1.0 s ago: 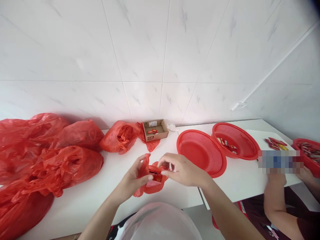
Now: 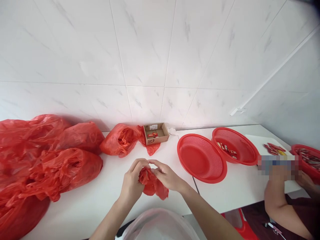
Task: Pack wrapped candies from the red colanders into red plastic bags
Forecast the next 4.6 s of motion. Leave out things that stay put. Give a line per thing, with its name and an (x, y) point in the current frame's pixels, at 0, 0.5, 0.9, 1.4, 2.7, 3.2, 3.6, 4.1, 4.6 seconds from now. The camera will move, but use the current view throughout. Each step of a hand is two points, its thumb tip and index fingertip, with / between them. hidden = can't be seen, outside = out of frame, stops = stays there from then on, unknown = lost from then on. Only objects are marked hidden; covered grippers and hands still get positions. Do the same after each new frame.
red plastic bag with candies: (153, 183) (150, 178) (157, 186) (146, 204) (128, 218) outside hidden hidden hidden
left hand: (141, 174)/(149, 170) (138, 181)/(144, 174) (132, 201)/(141, 204) (130, 194)/(141, 185) (117, 215)/(131, 212) outside unknown
right hand: (152, 168)/(146, 170) (168, 150)/(169, 157) (174, 148)/(175, 152) (148, 182)/(149, 190) (125, 177)/(132, 189) (137, 179)/(138, 179) (147, 182)/(148, 184) (153, 178)/(154, 183) (157, 172)/(157, 176)

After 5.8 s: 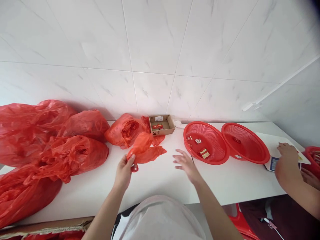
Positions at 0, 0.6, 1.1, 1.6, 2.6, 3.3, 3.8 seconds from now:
red plastic bag: (151, 153) (175, 159) (164, 163) (163, 163) (161, 168) (166, 172) (164, 178)
red plastic bag: (142, 145) (138, 150) (153, 146) stops
left hand: (135, 156)/(135, 159) (130, 146)/(121, 154) (159, 164)/(156, 155) (146, 172)/(148, 170) (147, 173)/(140, 158) (153, 166)/(151, 162) (150, 173)/(148, 171)
right hand: (177, 157)/(176, 151) (179, 160)/(176, 162) (168, 167)/(165, 170) (185, 159)/(183, 155) (172, 177)/(169, 164) (166, 183)/(168, 160) (196, 160)/(194, 155)

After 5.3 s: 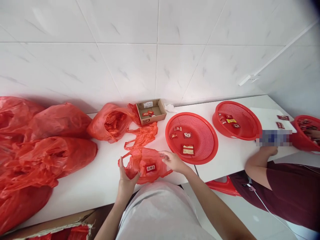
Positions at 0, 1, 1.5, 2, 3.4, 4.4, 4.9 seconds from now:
red plastic bag: (147, 166) (148, 165) (145, 168) (144, 165) (145, 170) (143, 172) (139, 174)
small red and gold candy: (174, 135) (173, 143) (140, 172) (140, 172) (140, 172) (140, 172) hidden
small red and white candy: (178, 129) (178, 129) (175, 131) (175, 134) (134, 162) stops
dark red and white candy: (187, 135) (187, 135) (187, 135) (187, 135) (186, 136) (164, 150) (135, 174)
left hand: (139, 170)/(120, 157) (130, 158)/(128, 154) (125, 158)/(127, 160) (127, 154)/(125, 151) (129, 164)/(125, 151) (124, 165)/(118, 152) (122, 165)/(116, 153)
right hand: (163, 160)/(158, 153) (176, 140)/(171, 143) (174, 132)/(172, 129) (175, 137)/(176, 133) (189, 141)/(188, 132) (163, 154)/(162, 148) (148, 166)/(146, 164)

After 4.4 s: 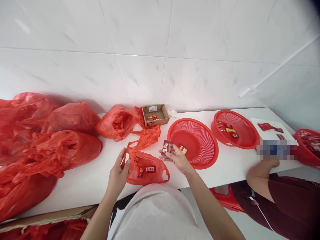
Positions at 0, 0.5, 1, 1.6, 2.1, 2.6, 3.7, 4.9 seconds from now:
dark red and white candy: (167, 148) (137, 171) (137, 171) (137, 171) (137, 171) (137, 171) (137, 171) hidden
gold-edged snack packet: (183, 150) (183, 150) (179, 151) (178, 145) (160, 157) (141, 165) (141, 164) hidden
left hand: (129, 159)/(124, 148) (127, 160)/(122, 149) (129, 158)/(124, 148) (130, 158)/(124, 148) (129, 160)/(126, 151) (138, 160)/(142, 163) (124, 164)/(121, 155) (111, 173)/(111, 179)
right hand: (166, 152)/(165, 148) (150, 164)/(148, 162) (181, 156)/(182, 146) (180, 146)/(182, 142) (167, 163)/(162, 166) (145, 178)/(145, 161) (163, 167)/(163, 157) (169, 160)/(167, 157)

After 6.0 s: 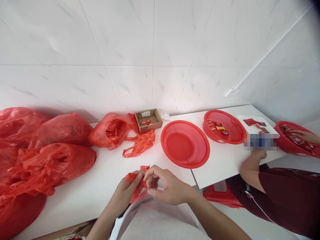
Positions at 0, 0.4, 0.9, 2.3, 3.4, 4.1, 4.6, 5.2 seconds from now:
red plastic bag: (138, 183) (143, 182) (144, 175) (125, 202) hidden hidden hidden hidden
red plastic bag: (142, 143) (142, 143) (142, 143) (142, 143) (142, 143) (144, 144) (147, 148) (151, 153)
left hand: (143, 174)/(151, 179) (135, 184)/(142, 184) (140, 175)/(146, 167) (112, 188)/(120, 198) (47, 230)/(48, 232) (137, 164)/(136, 166) unknown
right hand: (151, 191)/(145, 183) (145, 169)/(136, 166) (152, 157)/(152, 164) (138, 187)/(129, 187) (153, 171)/(152, 170) (173, 162)/(171, 163) (217, 150)/(218, 149) (221, 134)/(221, 134)

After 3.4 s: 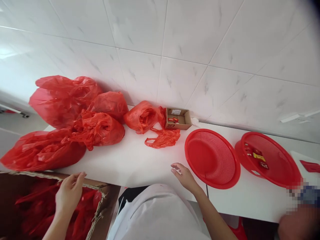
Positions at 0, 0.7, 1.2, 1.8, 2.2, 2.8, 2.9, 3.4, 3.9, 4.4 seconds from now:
red plastic bag: (165, 138) (168, 140) (171, 144) (175, 151) (175, 151) (175, 151) (175, 151) (177, 154) (179, 158) (187, 149)
red plastic colander: (269, 159) (269, 159) (269, 159) (273, 156) (275, 147) (192, 158) (194, 159) (205, 155) (209, 153) (209, 153)
red plastic colander: (213, 158) (213, 158) (213, 158) (213, 158) (244, 160) outside stops
left hand: (86, 174)/(86, 176) (156, 155)/(154, 156) unknown
right hand: (173, 169)/(171, 167) (196, 170)/(193, 170) (252, 180)/(252, 180) (262, 164)/(262, 164) (276, 177)/(277, 174) (215, 188)/(214, 185) (215, 187)/(213, 183) (217, 183)/(215, 179) (209, 186)/(205, 174) (180, 169)/(175, 166)

